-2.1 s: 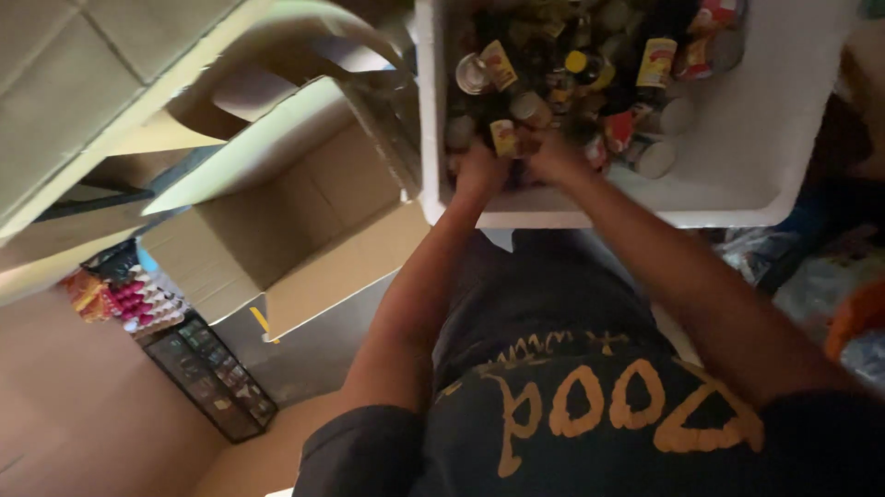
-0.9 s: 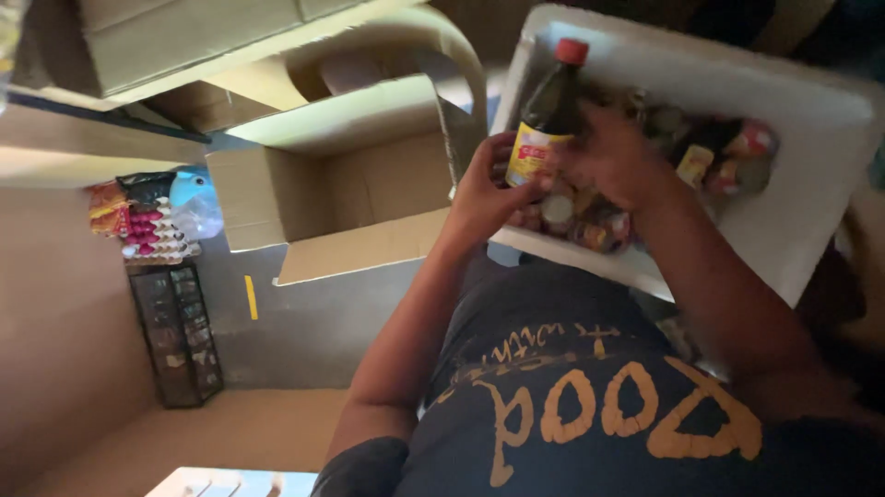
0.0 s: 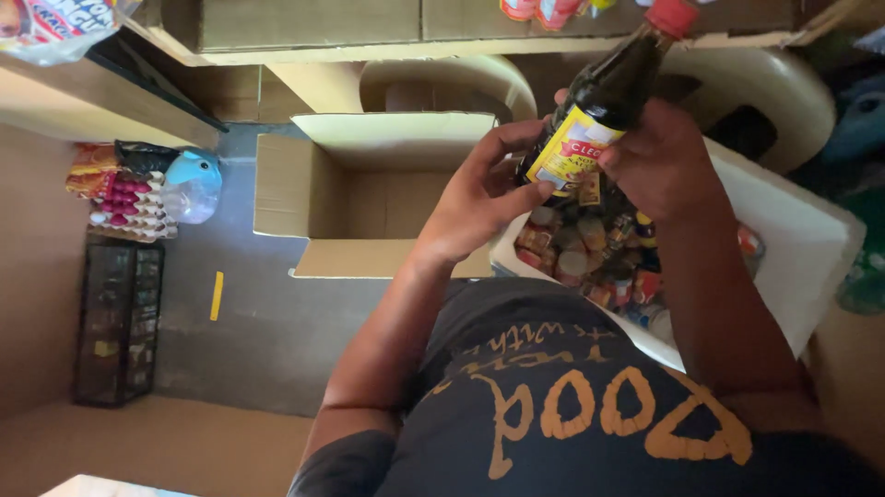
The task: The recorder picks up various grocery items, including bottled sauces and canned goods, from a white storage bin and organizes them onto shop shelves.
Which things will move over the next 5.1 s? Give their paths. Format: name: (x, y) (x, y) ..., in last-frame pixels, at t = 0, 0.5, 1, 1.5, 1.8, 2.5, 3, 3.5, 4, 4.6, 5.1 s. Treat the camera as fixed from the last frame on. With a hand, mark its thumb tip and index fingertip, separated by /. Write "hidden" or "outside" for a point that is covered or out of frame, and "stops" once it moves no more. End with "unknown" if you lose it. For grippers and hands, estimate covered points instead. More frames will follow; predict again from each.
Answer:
dark sauce bottle with red cap and yellow label: (592, 119) (506, 118) (408, 29) outside outside hidden hidden hidden hidden hidden hidden
ribbed sauce bottle with yellow cap: (656, 225) (656, 225) (656, 225) (656, 225) (656, 225) (656, 225) (656, 225) (656, 225) (656, 225) (669, 223) (684, 194)
left hand: (546, 191)/(543, 127) (507, 174)/(479, 109) (414, 78)/(388, 23) outside outside outside outside (469, 52)/(473, 31) (606, 214)/(602, 196) (635, 228)/(636, 213) (711, 180)/(706, 156)
right hand: (602, 157)/(589, 94) (515, 155)/(507, 111) (419, 64)/(413, 45) outside outside outside outside (478, 49)/(476, 30) (631, 215)/(643, 201) (670, 231)/(690, 203) (672, 214)/(698, 174)

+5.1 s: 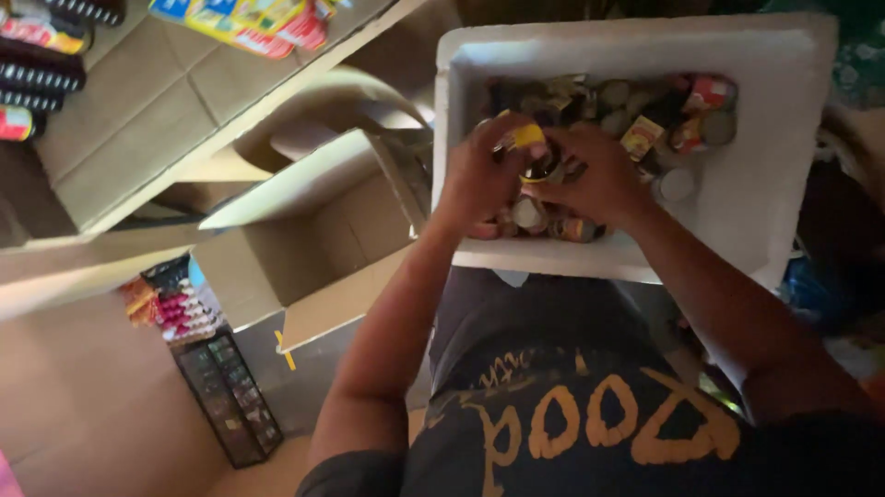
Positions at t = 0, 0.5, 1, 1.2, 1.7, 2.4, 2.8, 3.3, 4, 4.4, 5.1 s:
ribbed sauce bottle with yellow cap: (536, 157) (416, 212) (289, 222) (265, 227) (242, 245) (244, 232) (232, 239) (237, 226) (229, 214) (184, 173) (73, 96)
left hand: (537, 147)/(526, 118) (401, 251)/(398, 174) (307, 290)/(271, 224) (272, 294)/(253, 228) (241, 303)/(226, 234) (235, 290)/(213, 231) (243, 297)/(211, 236) (256, 284)/(193, 241) (247, 290)/(197, 233) (234, 215)/(178, 185) (98, 103)/(44, 89)
right hand: (530, 189)/(540, 130) (425, 242)/(412, 177) (309, 239)/(291, 185) (292, 244)/(270, 190) (244, 228)/(242, 197) (269, 224)/(255, 176) (238, 217)/(235, 203) (263, 240)/(250, 208) (264, 219)/(257, 193) (221, 213)/(217, 176) (99, 111)/(72, 66)

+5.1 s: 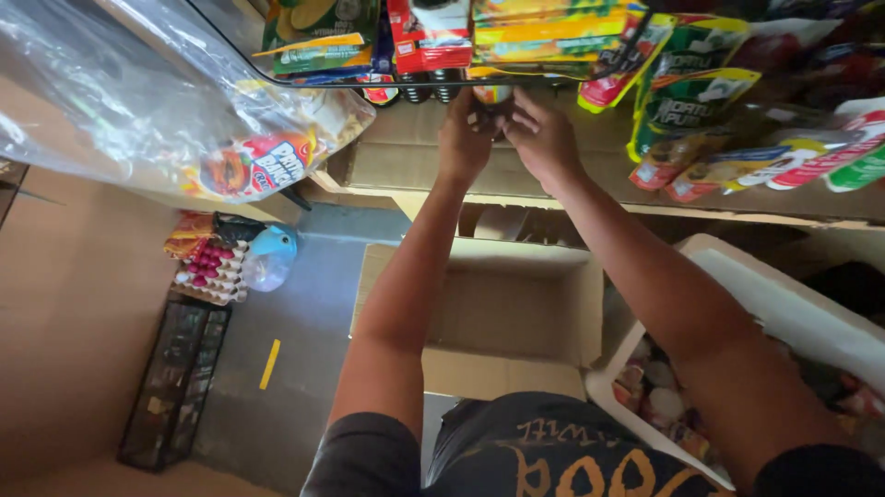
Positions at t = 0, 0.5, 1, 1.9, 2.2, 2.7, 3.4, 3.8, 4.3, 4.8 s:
ribbed sauce bottle with yellow cap: (489, 102) (418, 118) (380, 123) (401, 101) (401, 101) (401, 101) (401, 101) hidden hidden hidden
dark sauce bottle with red cap and yellow label: hidden hidden hidden (706, 315) (706, 315) (711, 316) (787, 353) (811, 368) (734, 388) (710, 329)
left hand: (502, 118)/(481, 87) (423, 114)/(393, 92) (381, 112)/(375, 110) (630, 286)/(635, 262) (716, 346)/(716, 335) (696, 348)/(686, 338) (809, 352)/(773, 307) (830, 363)/(812, 309) (759, 326)/(758, 296) (717, 352)/(704, 280)
right hand: (502, 124)/(511, 87) (440, 136)/(429, 91) (401, 136)/(382, 112) (642, 305)/(641, 283) (719, 364)/(723, 355) (709, 328)/(726, 327) (809, 374)/(792, 351) (822, 402)/(794, 357) (748, 419)/(718, 353) (721, 360)/(707, 307)

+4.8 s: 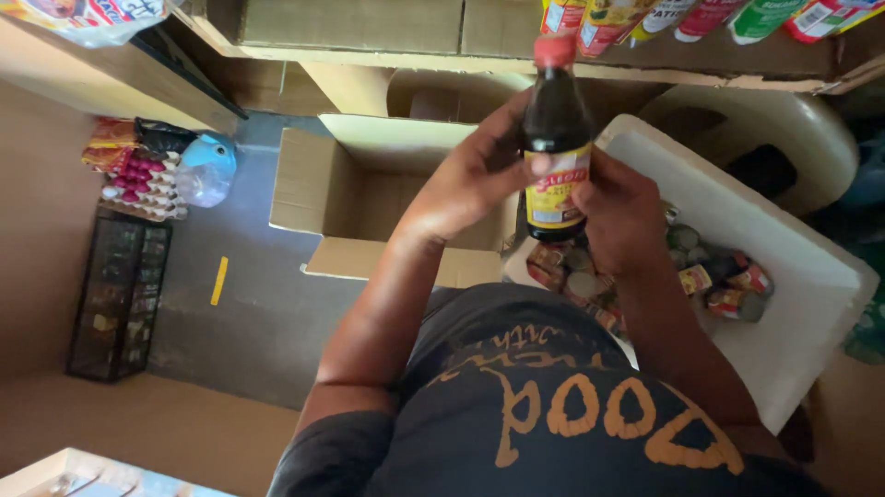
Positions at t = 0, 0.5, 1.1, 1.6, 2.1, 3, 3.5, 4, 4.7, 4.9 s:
dark sauce bottle with red cap and yellow label: (556, 152) (498, 92) outside outside outside outside stops
dark sauce bottle with red cap and yellow label: (701, 276) (701, 276) (701, 276) (701, 276) (701, 276) (701, 276) (701, 276) (722, 267) (724, 248) (698, 240)
left hand: (543, 158)/(548, 96) (471, 126)/(466, 82) outside outside outside (604, 239)/(612, 230) (630, 262)/(629, 262) (674, 273)/(672, 268) (769, 209)/(772, 192) (742, 213)/(753, 185)
right hand: (572, 192)/(571, 147) (502, 127)/(507, 83) outside outside outside (622, 241)/(625, 233) (690, 274)/(707, 271) (710, 266)/(738, 268) (687, 273)/(726, 225) (644, 274)/(693, 216)

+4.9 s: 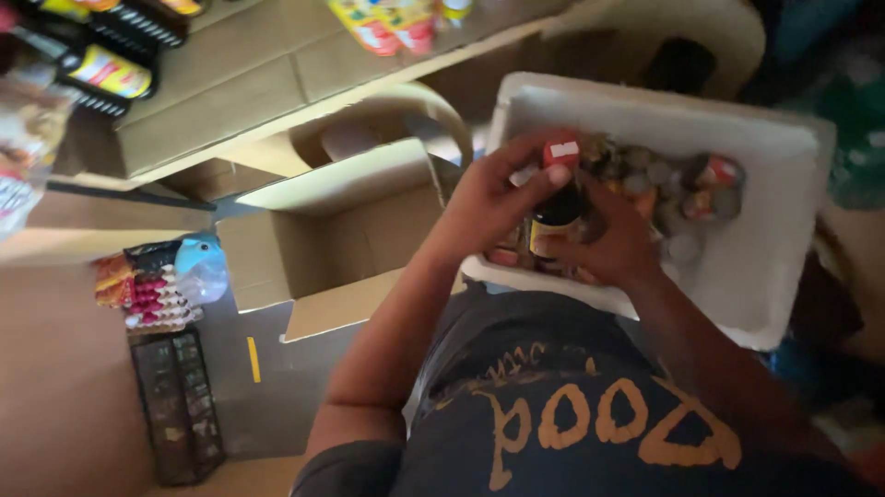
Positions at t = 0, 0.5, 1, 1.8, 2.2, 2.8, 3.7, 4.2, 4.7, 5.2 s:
dark sauce bottle with red cap and yellow label: (557, 207) (438, 217) (352, 177) (134, 52) (160, 48) (145, 58) stops
amber vinegar bottle with red cap: hidden hidden hidden hidden hidden hidden hidden (585, 139) (614, 143) (559, 122)
left hand: (564, 177)/(571, 142) (389, 196)/(375, 142) (336, 206)/(335, 165) (147, 75)/(104, 52) (157, 66)/(148, 68) (246, 108)/(227, 94) (563, 217)/(566, 215) (558, 187)/(552, 173) (587, 195)/(578, 181) (551, 139)/(545, 107)
right hand: (541, 248)/(567, 173) (455, 230)/(453, 199) (352, 189)/(353, 146) (127, 69)/(103, 23) (174, 59)/(156, 31) (259, 113)/(249, 81) (581, 241)/(583, 233) (560, 161)/(567, 130) (598, 168)/(616, 144) (551, 190)/(573, 138)

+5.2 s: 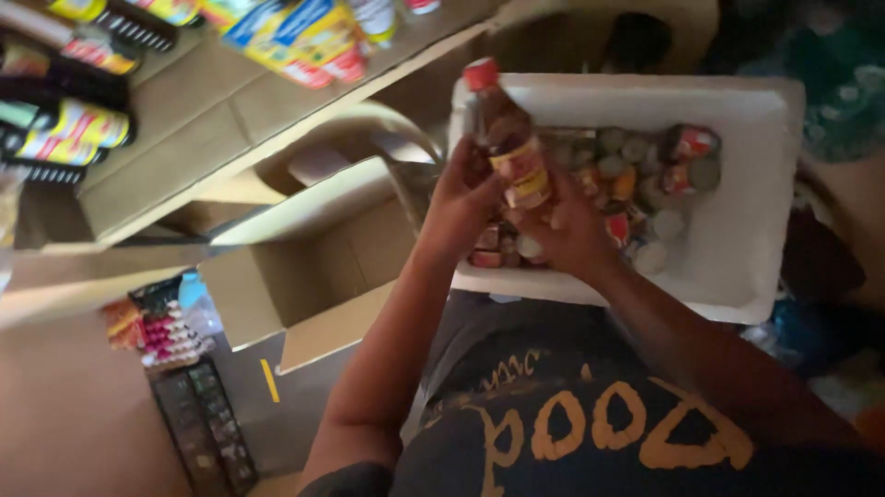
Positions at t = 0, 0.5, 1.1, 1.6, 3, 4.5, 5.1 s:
amber vinegar bottle with red cap: (507, 144) (360, 211) (280, 280) (195, 196) (68, 101) stops
small clear and yellow sachet: hidden hidden hidden hidden hidden (560, 131) (460, 169)
left hand: (501, 162)/(493, 126) (347, 251)/(337, 178) (228, 278)/(237, 218) (214, 246)/(181, 208) (176, 145)/(153, 129) (542, 135)/(538, 121) (437, 156)/(442, 147)
right hand: (512, 213)/(528, 154) (415, 261)/(414, 204) (338, 254)/(302, 269) (254, 221)/(238, 184) (182, 137)/(167, 111) (572, 158)/(571, 156) (476, 187)/(475, 158)

